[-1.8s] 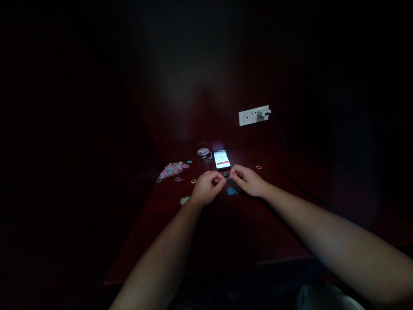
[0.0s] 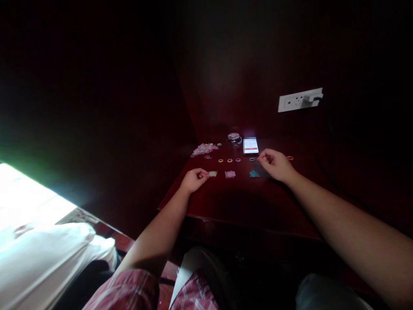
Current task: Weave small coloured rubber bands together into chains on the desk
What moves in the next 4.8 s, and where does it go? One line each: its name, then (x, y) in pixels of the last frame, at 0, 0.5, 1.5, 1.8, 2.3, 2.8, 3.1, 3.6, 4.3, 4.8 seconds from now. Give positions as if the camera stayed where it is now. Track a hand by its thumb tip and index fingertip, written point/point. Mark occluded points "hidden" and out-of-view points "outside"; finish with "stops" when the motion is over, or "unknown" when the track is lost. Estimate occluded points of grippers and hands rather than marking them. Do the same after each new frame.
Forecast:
small pink rubber band chain: hidden hidden hidden hidden hidden hidden (199, 149) (254, 155) stops
left hand: (208, 176)/(208, 176) (207, 165)/(207, 163) (206, 157)/(208, 155) (205, 156)/(206, 155) (203, 155)/(203, 157) (199, 153)/(199, 156) (200, 149)/(201, 150) (252, 155)/(254, 156) (249, 156)/(250, 158) (247, 155)/(248, 156)
right hand: (257, 160)/(260, 162) (257, 161)/(260, 163) (257, 161)/(260, 164) (257, 161)/(259, 164) (256, 162)/(259, 164) (256, 161)/(259, 164) (255, 161)/(256, 164) (255, 157)/(255, 146) (256, 158)/(256, 160) (258, 157)/(258, 159)

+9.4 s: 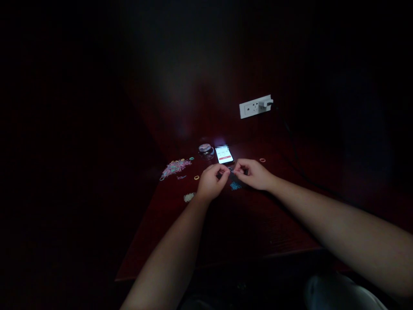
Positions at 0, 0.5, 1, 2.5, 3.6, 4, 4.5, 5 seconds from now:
small pink rubber band chain: (232, 171) (232, 172) (232, 171) (212, 187) hidden hidden hidden hidden
small pink rubber band chain: hidden hidden hidden hidden hidden hidden (172, 177) (231, 166)
left hand: (228, 172)/(229, 174) (229, 173)/(229, 173) (229, 173)/(229, 173) (210, 187)/(213, 186) (180, 180)/(180, 180) (178, 180)/(178, 180) (177, 178)/(178, 178) (230, 166)/(230, 164)

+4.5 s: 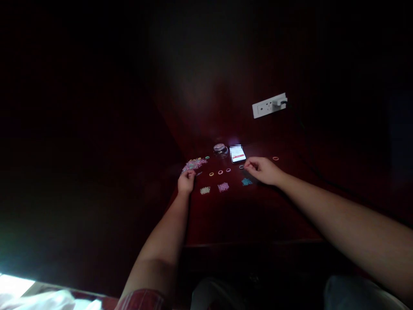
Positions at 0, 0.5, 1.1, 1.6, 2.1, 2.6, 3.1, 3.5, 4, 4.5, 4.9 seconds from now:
small pink rubber band chain: (190, 173) (241, 163) (240, 167) stops
left hand: (194, 174)/(195, 174) (240, 163)/(240, 162) (240, 168)/(239, 167) (238, 168)/(238, 167) (238, 169)/(238, 168) stops

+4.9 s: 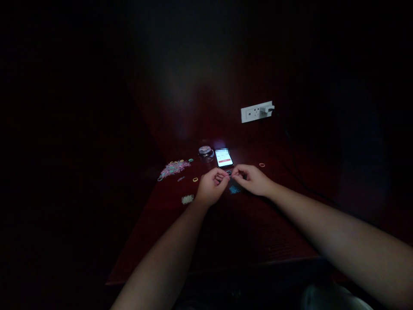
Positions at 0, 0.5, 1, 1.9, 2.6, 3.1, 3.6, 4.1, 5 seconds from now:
small pink rubber band chain: (230, 176) (231, 176) (229, 176) (230, 177) (229, 176) (229, 177) (227, 174) (220, 171) (205, 192)
left hand: (229, 178)/(228, 177) (228, 176)/(228, 176) (227, 175)/(226, 177) (230, 178)/(228, 179) (227, 176)/(226, 178) (226, 176)/(226, 178) (225, 175)/(224, 174) (218, 173)/(219, 173) (204, 192)/(203, 192)
right hand: (233, 177)/(234, 180) (232, 177)/(235, 181) (234, 173)/(234, 178) (233, 177)/(232, 179) (233, 178)/(231, 175) (234, 175)/(235, 177) (234, 173)/(236, 176) (235, 174)/(235, 176) (236, 174)/(237, 171)

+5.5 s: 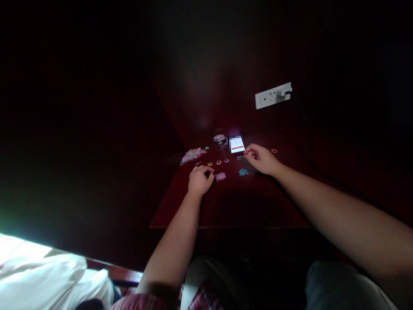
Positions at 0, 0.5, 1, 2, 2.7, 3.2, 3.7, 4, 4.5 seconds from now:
small purple rubber band chain: hidden hidden hidden (235, 152) (240, 159) stops
left hand: (212, 173)/(214, 172) (205, 169)/(207, 167) (197, 167)/(197, 165) (233, 154)/(231, 153) (238, 161)/(237, 159) (238, 162)/(237, 160) (239, 163)/(237, 157) stops
right hand: (244, 158)/(246, 156) (244, 158)/(246, 157) (243, 158)/(244, 158) (240, 159)/(235, 153) (242, 160)/(240, 159) stops

